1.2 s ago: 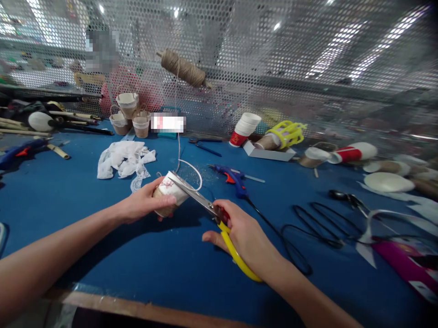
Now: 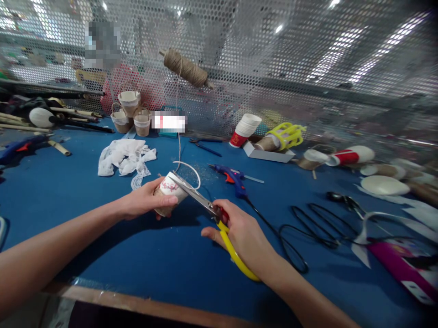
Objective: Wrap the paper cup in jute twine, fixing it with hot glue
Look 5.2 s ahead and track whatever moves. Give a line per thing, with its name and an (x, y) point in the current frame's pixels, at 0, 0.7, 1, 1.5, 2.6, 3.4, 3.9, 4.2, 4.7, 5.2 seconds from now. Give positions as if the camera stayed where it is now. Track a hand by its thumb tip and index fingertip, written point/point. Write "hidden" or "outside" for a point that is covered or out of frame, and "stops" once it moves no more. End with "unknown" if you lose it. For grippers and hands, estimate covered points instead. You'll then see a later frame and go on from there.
scissors with yellow and red handles: (220, 220) (221, 221) (220, 220) (220, 221) (221, 221) (220, 220) (220, 223) (220, 224) (220, 225) (226, 211)
white paper cup rim ring: (188, 175) (186, 178) (187, 177) (185, 178) (182, 180) (184, 179) (182, 184) (180, 181) (177, 181) (185, 184)
left hand: (180, 199)/(178, 192) (173, 192)/(179, 190) (179, 198)/(177, 193) (173, 194)/(178, 188) (179, 202)/(178, 193) (182, 206)/(178, 196) (181, 206)/(178, 196) (181, 207)/(178, 193) (180, 207)/(177, 192) (164, 188)/(176, 190)
right hand: (199, 229)/(212, 214) (199, 231)/(212, 213) (198, 229)/(213, 214) (201, 223)/(214, 218) (200, 224)/(214, 217) (199, 226)/(212, 213) (199, 227)/(213, 219) (200, 226)/(212, 221) (201, 227)/(210, 222) (212, 212)/(222, 206)

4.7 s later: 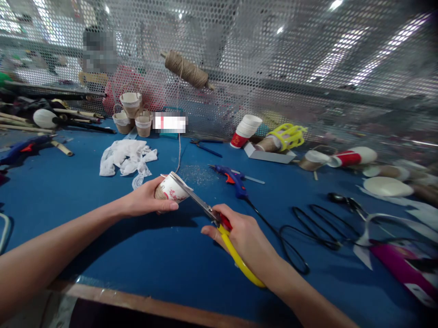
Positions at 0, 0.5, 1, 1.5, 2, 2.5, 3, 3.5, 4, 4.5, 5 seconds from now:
paper cup half wrapped in twine: (171, 190) (166, 187) (168, 181) (166, 173) (158, 165) (156, 165) (157, 166) (163, 172) (173, 191) (173, 194) (180, 196)
scissors with yellow and red handles: (220, 223) (226, 210) (227, 211) (222, 261) stops
white paper cup rim ring: (178, 181) (186, 184) (185, 186) (182, 185) (182, 182) (184, 188) (193, 218) hidden hidden hidden hidden
left hand: (180, 206)/(177, 192) (165, 188)/(177, 190) (168, 193)/(174, 177) (175, 186)/(170, 168) (163, 165)/(165, 165) (165, 171)/(161, 164) (165, 171)/(161, 165) (171, 179)/(168, 171) (182, 208)/(181, 186) (173, 195)/(183, 193) (187, 216)/(184, 186)
right hand: (201, 227)/(211, 222) (212, 212)/(222, 207) (229, 216)/(231, 210) (194, 203)/(192, 198) (189, 201)/(188, 200) (187, 203)/(182, 202) (211, 230)/(203, 226) unknown

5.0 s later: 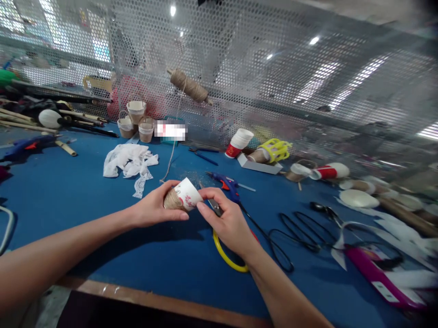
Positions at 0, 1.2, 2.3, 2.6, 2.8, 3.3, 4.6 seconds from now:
paper cup half wrapped in twine: (182, 198) (183, 235) (188, 216) (185, 206) (184, 199) (183, 196) (181, 195)
blue hot glue gun: (228, 183) (228, 183) (227, 183) (244, 164) (239, 169) (229, 195) (222, 208)
left hand: (188, 216)/(185, 189) (186, 201)/(188, 192) (185, 225)/(180, 221) (185, 214)/(182, 208) (185, 212)/(183, 204) (184, 206)/(182, 203) (182, 206)/(178, 205)
right hand: (199, 203)/(197, 200) (190, 212)/(188, 220) (224, 184)/(226, 186) (239, 181)/(239, 177) (232, 187)/(236, 187) (215, 205)/(215, 211) (214, 213)/(211, 214)

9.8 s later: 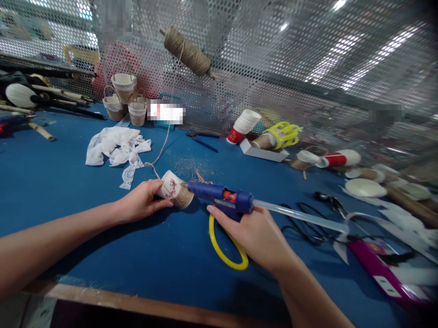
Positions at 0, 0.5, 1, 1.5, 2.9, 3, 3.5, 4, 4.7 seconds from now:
paper cup half wrapped in twine: (176, 190) (176, 190) (175, 184) (173, 184) (184, 205) stops
blue hot glue gun: (225, 197) (226, 197) (235, 181) (230, 169) (234, 176) stops
jute twine strand: (161, 154) (161, 154) (161, 154) (161, 154) (200, 151) (199, 152) (201, 153) (196, 156) (193, 159)
left hand: (173, 202)/(172, 198) (173, 202)/(172, 197) (172, 197)/(170, 191) (170, 194)/(168, 186) (179, 219)/(176, 208) (179, 221)/(176, 210) (179, 220)/(176, 211) (179, 223)/(177, 213) (178, 223)/(182, 211)
right hand: (213, 206)/(212, 206) (212, 204)/(214, 212) (223, 192)/(224, 198) (224, 168)/(226, 177) (200, 183)/(201, 186) (200, 185)/(202, 188) (206, 188)/(207, 195) (202, 190)/(204, 196) (203, 191)/(204, 202)

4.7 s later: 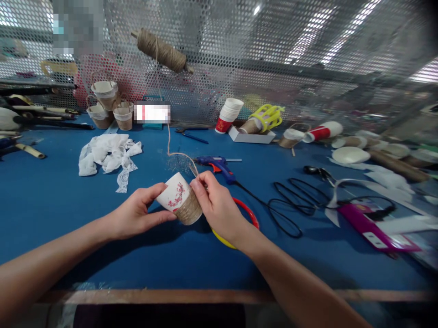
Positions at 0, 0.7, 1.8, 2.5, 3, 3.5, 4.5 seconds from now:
paper cup half wrapped in twine: (180, 200) (176, 200) (177, 191) (175, 189) (174, 193) (174, 191) (173, 189)
blue hot glue gun: (218, 164) (218, 164) (215, 164) (230, 167) (227, 169) (222, 171) (221, 188)
jute twine strand: (181, 154) (169, 162) (160, 155) stops
left hand: (175, 215)/(177, 204) (183, 202)/(180, 198) (175, 201)/(175, 198) (174, 198)/(174, 195) (171, 201)/(170, 204) (171, 199)/(172, 198) (172, 193)/(173, 192)
right hand: (194, 181)/(197, 191) (185, 190)/(184, 194) (221, 175)/(220, 174) (216, 182)/(213, 183) (218, 182)/(214, 189) (211, 185)/(209, 193) (208, 202)/(218, 216)

